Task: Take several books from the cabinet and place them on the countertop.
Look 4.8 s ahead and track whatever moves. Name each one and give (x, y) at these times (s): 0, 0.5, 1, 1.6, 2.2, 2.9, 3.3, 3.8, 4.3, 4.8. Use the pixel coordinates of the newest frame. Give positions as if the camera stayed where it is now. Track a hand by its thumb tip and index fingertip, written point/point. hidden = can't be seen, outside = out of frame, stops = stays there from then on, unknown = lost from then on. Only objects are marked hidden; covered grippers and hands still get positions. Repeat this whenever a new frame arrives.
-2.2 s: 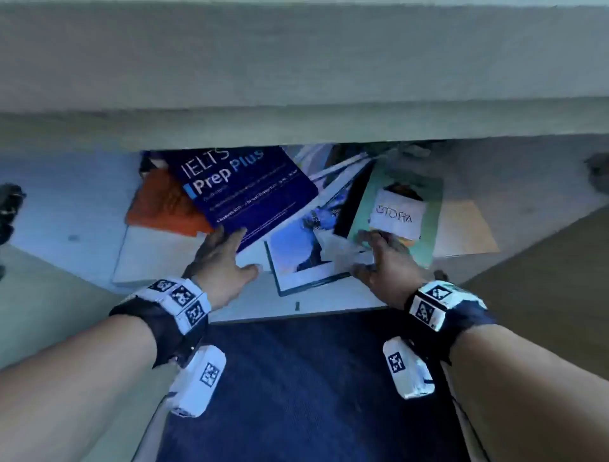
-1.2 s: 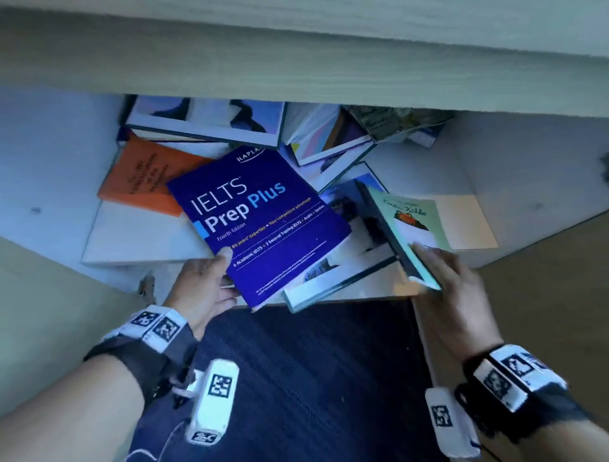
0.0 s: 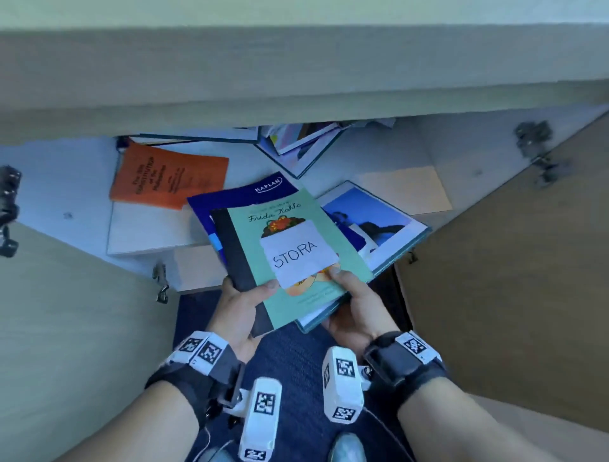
thick blue IELTS Prep Plus book: (228, 200) (346, 264) hidden outside stops
green Frida Kahlo book with STORA label: (293, 257) outside hidden outside stops
blue photo book with white border: (373, 229) outside hidden outside stops
orange constitution booklet: (168, 177) (168, 177) (168, 177) (168, 177) (168, 177) (205, 190) (206, 187) (203, 181) (224, 221) (216, 215)
blue photo book with white border: (200, 134) (200, 134) (200, 134) (200, 134) (200, 134) (200, 134) (192, 114) (184, 105) (202, 182) (192, 163)
thick tan-orange hardcover book: (173, 143) (173, 143) (173, 143) (173, 143) (173, 143) (173, 143) (173, 143) (166, 133) (190, 204) (245, 209)

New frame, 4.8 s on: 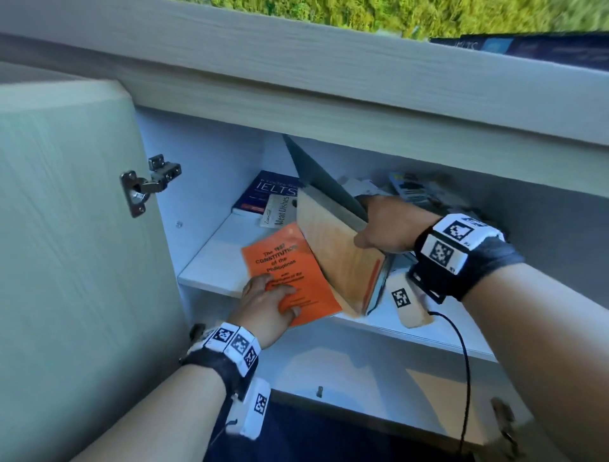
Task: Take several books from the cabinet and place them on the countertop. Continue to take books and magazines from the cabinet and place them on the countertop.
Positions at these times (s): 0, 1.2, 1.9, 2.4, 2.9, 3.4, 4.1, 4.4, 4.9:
orange constitution booklet: (290, 274) (277, 336) (280, 319) (261, 332) hidden hidden outside outside hidden
blue photo book with white border: (324, 181) (300, 276) (292, 275) (307, 290) (358, 354) hidden outside outside hidden
thick tan-orange hardcover book: (341, 250) (300, 333) (299, 324) (340, 337) outside hidden outside (412, 22) (412, 22)
Meat Dishes cookbook: (280, 211) (306, 209) (311, 255) (298, 270) (329, 264) hidden outside outside hidden
left hand: (298, 306)/(295, 288) (293, 292)/(281, 289) (288, 262)/(288, 286) (297, 291)/(294, 296) (313, 252)/(301, 315) unknown
right hand: (353, 239)/(355, 220) (331, 224)/(335, 231) (346, 280)/(350, 279) (345, 273)/(377, 295) (496, 394)/(448, 376) unknown

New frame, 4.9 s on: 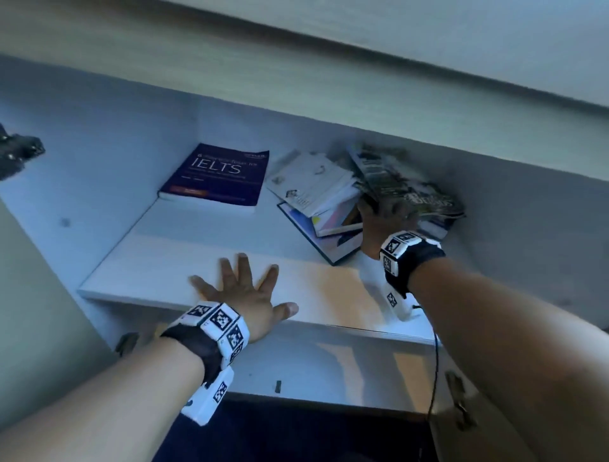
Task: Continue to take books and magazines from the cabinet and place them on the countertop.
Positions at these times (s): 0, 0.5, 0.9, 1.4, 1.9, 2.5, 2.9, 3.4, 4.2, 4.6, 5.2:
blue photo book with white border: (328, 243) (325, 237) (287, 270) (279, 330) (294, 329) (278, 332) (276, 337) hidden hidden hidden hidden
book with pastel diagonal stripes: (338, 219) (334, 214) (305, 255) (287, 315) (330, 314) hidden hidden hidden hidden hidden hidden
white printed paper booklet: (310, 183) (310, 183) (288, 207) (268, 236) (283, 238) (253, 237) (234, 236) (175, 271) (165, 331) hidden hidden
Bernos cover magazine: (404, 186) (405, 183) (394, 227) (386, 275) (383, 241) (317, 264) (307, 265) (264, 303) (273, 390) hidden hidden
rainbow striped notebook: hidden hidden (461, 226) (494, 314) (491, 307) (491, 307) (439, 279) (402, 312) (427, 344) hidden hidden
left hand: (295, 301)/(271, 263) (292, 297)/(272, 261) (294, 299)/(262, 247) (252, 296)/(236, 267) (275, 300)/(267, 265) (257, 292)/(249, 263) (244, 280)/(253, 292) (235, 304)/(225, 312) (220, 378)/(199, 363) unknown
right hand: (362, 235)/(366, 197) (355, 227)/(352, 207) (335, 280)/(327, 252) (333, 344)/(317, 281) (408, 275)/(394, 237) (291, 320)/(289, 258) (335, 288)/(357, 258) (367, 316)/(361, 296) (345, 415)/(320, 426) unknown

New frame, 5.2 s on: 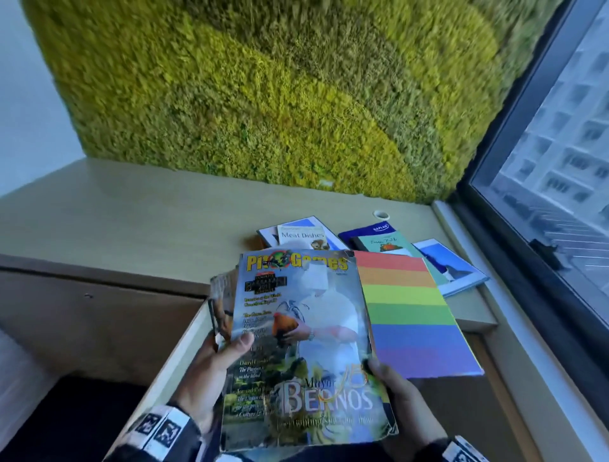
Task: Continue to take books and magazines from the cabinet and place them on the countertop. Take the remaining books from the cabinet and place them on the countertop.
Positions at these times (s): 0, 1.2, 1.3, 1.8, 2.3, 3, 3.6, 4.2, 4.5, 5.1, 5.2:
red spiral notebook: (320, 320) (320, 320) (320, 320) (320, 320) (321, 313) (328, 348) (329, 351) (332, 356) stops
blue IELTS 6 Practice Tests book: (271, 286) (271, 286) (271, 286) (271, 286) (275, 284) (289, 319) (300, 317) (317, 335) (320, 329) stops
thin blue-gray book with barcode: (373, 291) (373, 291) (373, 291) (373, 291) (373, 291) (373, 291) (373, 291) (373, 291) (373, 287) (359, 283) (358, 279)
blue Christopher Reich hardcover book: (365, 302) (365, 302) (365, 302) (365, 302) (365, 302) (365, 302) (365, 302) (365, 302) (358, 295) (354, 289) (355, 285)

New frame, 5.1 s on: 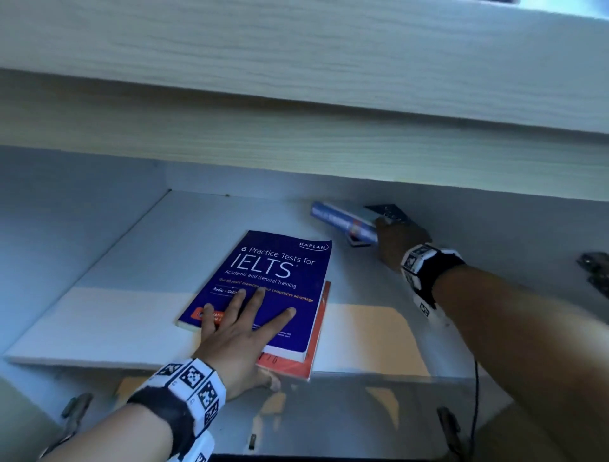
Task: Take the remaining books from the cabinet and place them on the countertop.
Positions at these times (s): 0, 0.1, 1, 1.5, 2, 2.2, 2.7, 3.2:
red spiral notebook: (303, 354) (303, 354) (303, 354) (303, 354) (310, 341) (307, 345) (288, 363) (255, 360)
blue IELTS 6 Practice Tests book: (262, 291) (262, 291) (262, 291) (262, 291) (253, 327) (253, 330) (270, 346) (249, 338)
thin blue-gray book with barcode: (352, 211) (348, 193) (276, 274) (273, 266) (271, 283) (267, 285) (265, 288) (214, 292)
blue Christopher Reich hardcover book: (343, 223) (343, 203) (271, 305) (267, 297) (273, 310) (288, 315) (245, 308) (223, 259)
blue Sun & Moon Signs book: (381, 219) (381, 219) (378, 226) (380, 246) (437, 368) (435, 387) (258, 315) (253, 326)
left hand: (282, 384)/(290, 303) (283, 385)/(290, 303) (299, 398)/(289, 305) (295, 379)/(288, 286) (293, 353)/(304, 311) (284, 353)/(300, 325) (268, 377)/(282, 341) (209, 271)/(186, 264)
right hand: (378, 242)/(382, 218) (363, 241)/(376, 216) (347, 259)/(362, 227) (345, 288)/(362, 262) (357, 394)/(377, 330) (394, 381)/(394, 345) (347, 290)/(333, 251) (340, 275)/(350, 290)

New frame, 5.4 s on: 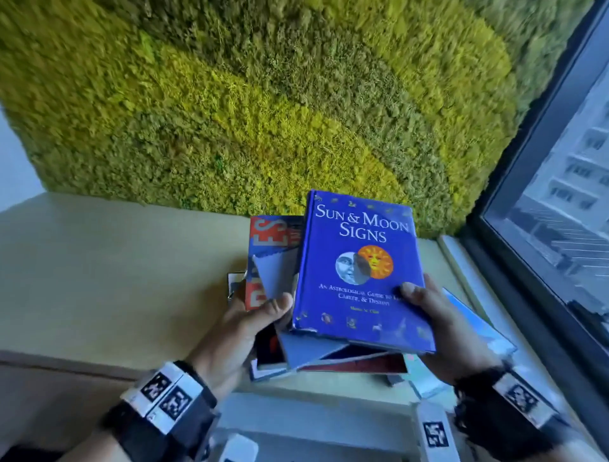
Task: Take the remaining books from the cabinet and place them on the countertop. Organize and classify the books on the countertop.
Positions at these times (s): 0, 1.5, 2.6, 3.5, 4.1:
thin blue-gray book with barcode: hidden (181, 313) (181, 313) (198, 282) (132, 334)
blue Christopher Reich hardcover book: hidden hidden (170, 259) (190, 248) (213, 266)
blue Sun & Moon Signs book: hidden (186, 249) (188, 211) (195, 214) (195, 214)

